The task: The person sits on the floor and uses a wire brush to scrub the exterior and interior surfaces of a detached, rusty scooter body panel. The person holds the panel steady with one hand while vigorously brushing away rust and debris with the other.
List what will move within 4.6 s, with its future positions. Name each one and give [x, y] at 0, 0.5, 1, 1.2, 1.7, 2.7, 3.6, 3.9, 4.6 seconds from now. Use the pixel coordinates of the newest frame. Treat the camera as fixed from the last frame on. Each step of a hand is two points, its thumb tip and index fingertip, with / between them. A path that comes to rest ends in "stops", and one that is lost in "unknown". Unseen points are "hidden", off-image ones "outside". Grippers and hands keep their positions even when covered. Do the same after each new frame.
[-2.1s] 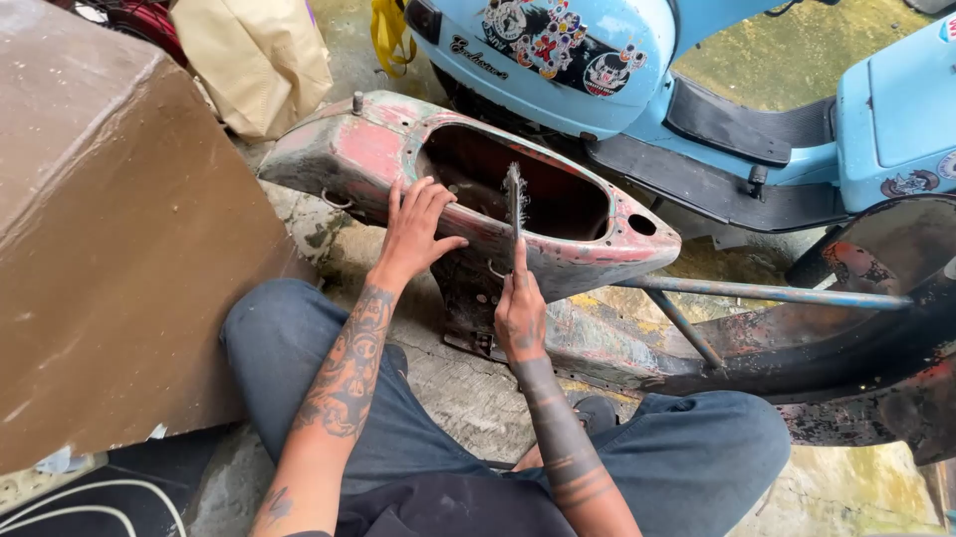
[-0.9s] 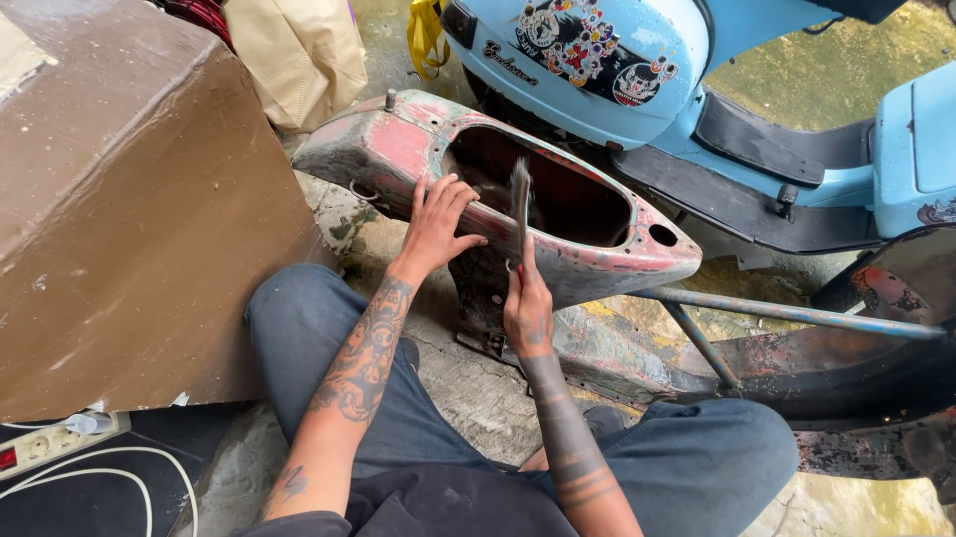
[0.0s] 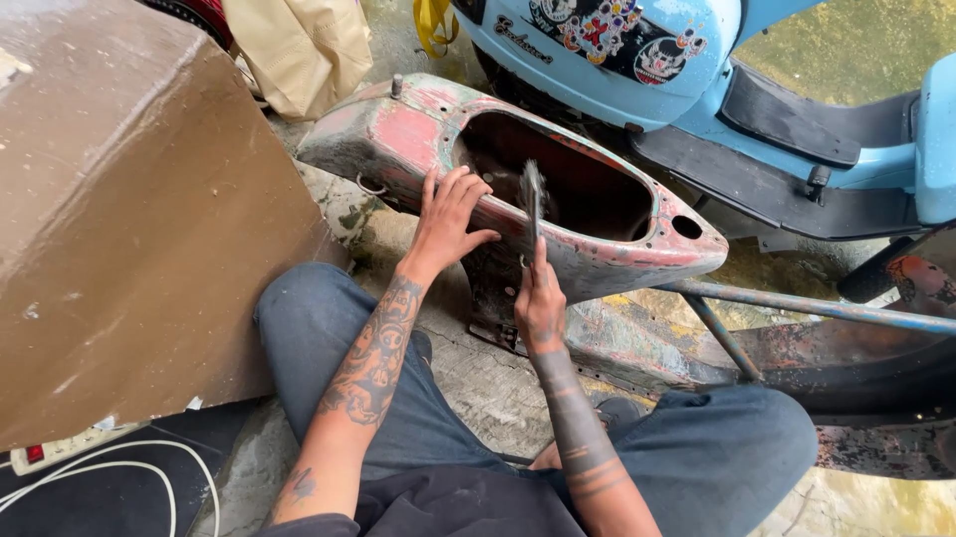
wire brush with red handle: [535, 228] [542, 255] [553, 271] [520, 206] [670, 346] [645, 356] stops
left hand: [496, 238]/[489, 191] [496, 236]/[487, 192] [498, 238]/[488, 192] [499, 237]/[488, 193] [510, 232]/[489, 193] [557, 290]/[551, 244] [545, 281]/[538, 234] [554, 292]/[547, 246] [550, 284]/[539, 238]
right hand: [527, 271]/[541, 239] [537, 295]/[546, 266] [543, 315]/[554, 286] [517, 256]/[527, 219] [645, 382]/[685, 354] [617, 391]/[655, 363] stops

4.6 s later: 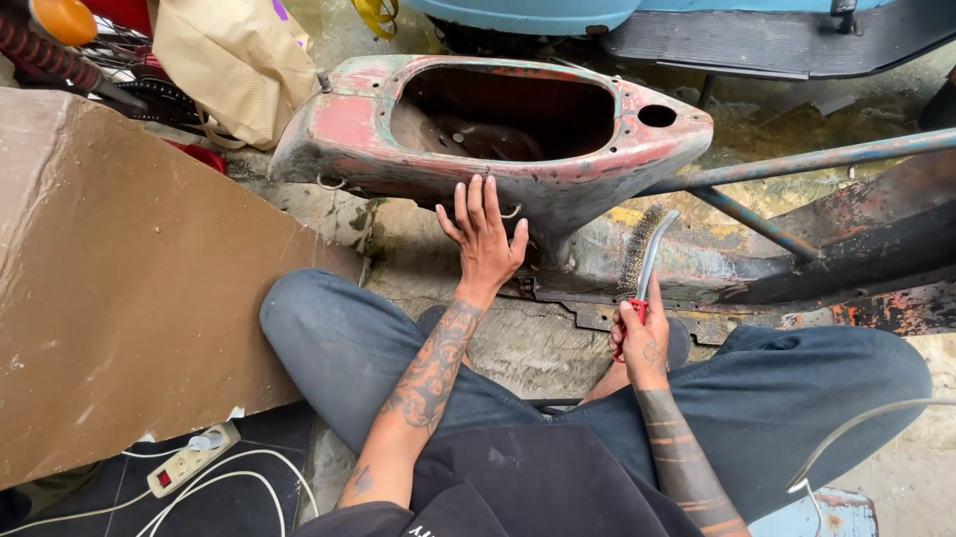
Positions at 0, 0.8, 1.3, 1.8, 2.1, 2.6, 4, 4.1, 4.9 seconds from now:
wire brush with red handle: [647, 272] [646, 270] [645, 270] [647, 270] [646, 270] [645, 270] [535, 230] [515, 210] [539, 212]
left hand: [523, 221]/[492, 179] [536, 226]/[511, 185] [537, 228]/[512, 188] [536, 229]/[513, 185] [535, 230]/[512, 187] [534, 230]/[512, 187] [439, 196]/[427, 153] stops
right hand: [625, 304]/[654, 272] [623, 303]/[651, 271] [621, 304]/[650, 271] [622, 303]/[652, 271] [622, 303]/[651, 272] [621, 303]/[652, 271] [552, 269]/[537, 240] [531, 250]/[514, 220] [557, 252]/[540, 225]

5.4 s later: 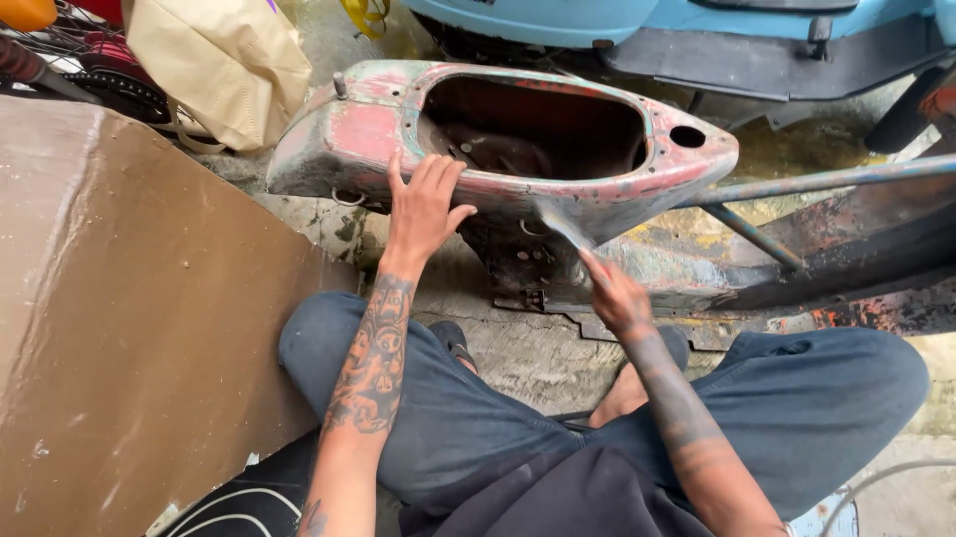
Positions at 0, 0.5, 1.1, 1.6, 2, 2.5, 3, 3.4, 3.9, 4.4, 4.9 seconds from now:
wire brush with red handle: [577, 243] [606, 254] [587, 237] [634, 300] [607, 312] [624, 306] [584, 281] [579, 258] [570, 256] [570, 238] [663, 272]
left hand: [470, 211]/[461, 166] [470, 211]/[461, 165] [469, 214]/[461, 168] [482, 217]/[463, 166] [524, 210]/[501, 172] [518, 214]/[509, 177] [494, 208]/[468, 164] [490, 208]/[461, 168] [492, 208]/[462, 167] [487, 212]/[463, 168] [510, 217]/[474, 168]
right hand: [594, 281]/[577, 251] [626, 287]/[613, 260] [599, 268]/[585, 241] [642, 335]/[644, 305] [621, 348]/[618, 318] [634, 342]/[632, 310] [598, 325]/[592, 294] [591, 303]/[585, 272] [589, 302]/[584, 267] [589, 276]/[575, 246] [667, 305]/[672, 272]

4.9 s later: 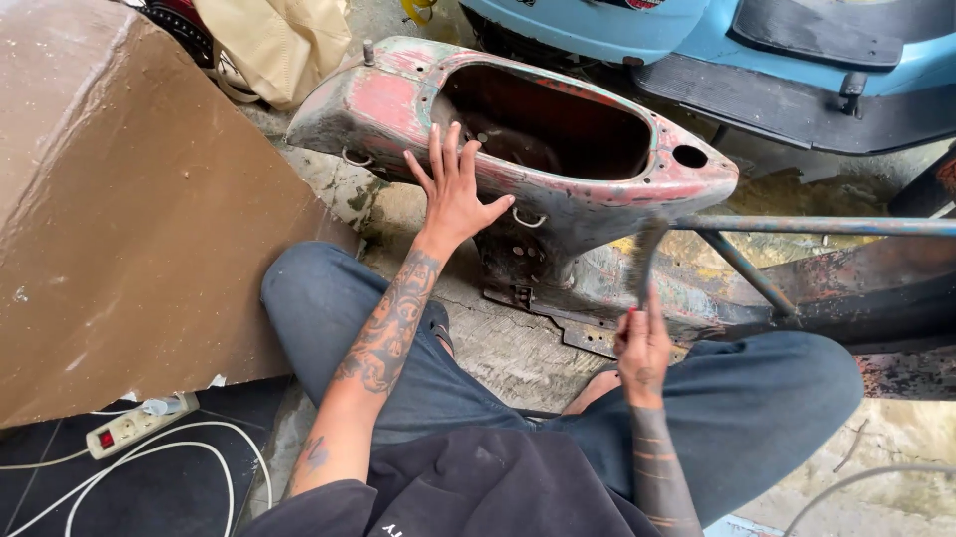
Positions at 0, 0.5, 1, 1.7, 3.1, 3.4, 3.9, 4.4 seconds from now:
wire brush with red handle: [642, 280] [639, 300] [613, 300] [529, 219] [610, 260] [556, 236] [612, 254] [671, 269]
left hand: [507, 202]/[479, 147] [535, 206]/[504, 160] [484, 186]/[462, 146] [476, 187]/[459, 148] [473, 179]/[461, 146] [466, 164]/[459, 145] [468, 167]/[459, 147] [452, 151]/[459, 149]
right hand: [641, 312]/[651, 282] [639, 334]/[652, 304] [616, 330]/[611, 312] [517, 241]/[530, 235] [626, 295]/[628, 275] [579, 260]/[572, 247] [637, 287]/[630, 267] [688, 298]/[689, 280]

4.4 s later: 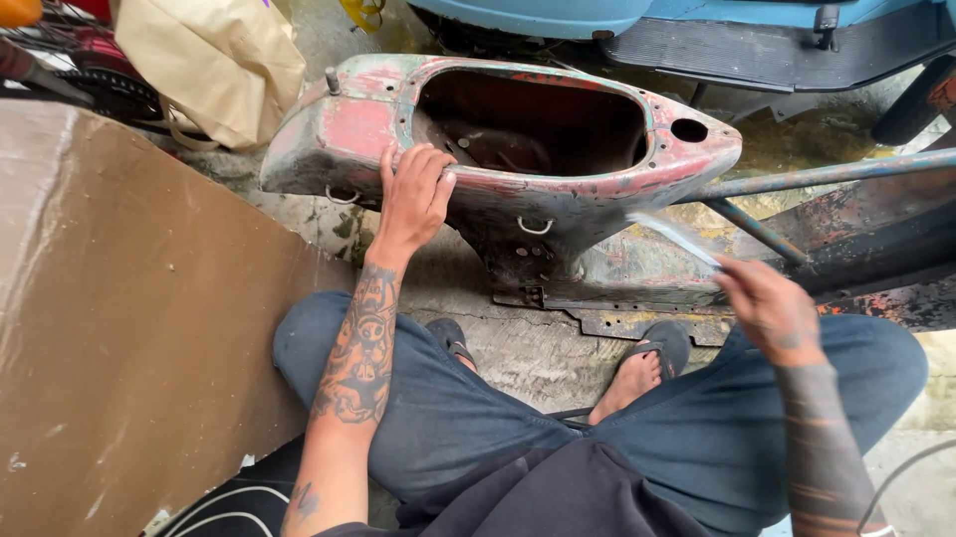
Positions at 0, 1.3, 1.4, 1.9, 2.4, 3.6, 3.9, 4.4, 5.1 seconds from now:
wire brush with red handle: [696, 251] [536, 239] [516, 232] [670, 305] [570, 237] [763, 258] [721, 255] [723, 262] [686, 254]
left hand: [449, 173]/[454, 168] [416, 146]/[425, 149] [415, 150]/[424, 150] [454, 178]/[423, 153] [447, 172]/[428, 154] [486, 188]/[454, 160] [567, 212]/[531, 168] [588, 205]/[554, 178] [546, 183]/[499, 188]
right hand: [720, 279]/[716, 259] [576, 262]/[555, 236] [544, 250]/[533, 235] [687, 336]/[686, 320] [585, 263]/[580, 248] [756, 279]/[744, 284] [718, 281]/[710, 280] [711, 285]/[706, 279] [682, 279]/[671, 278]

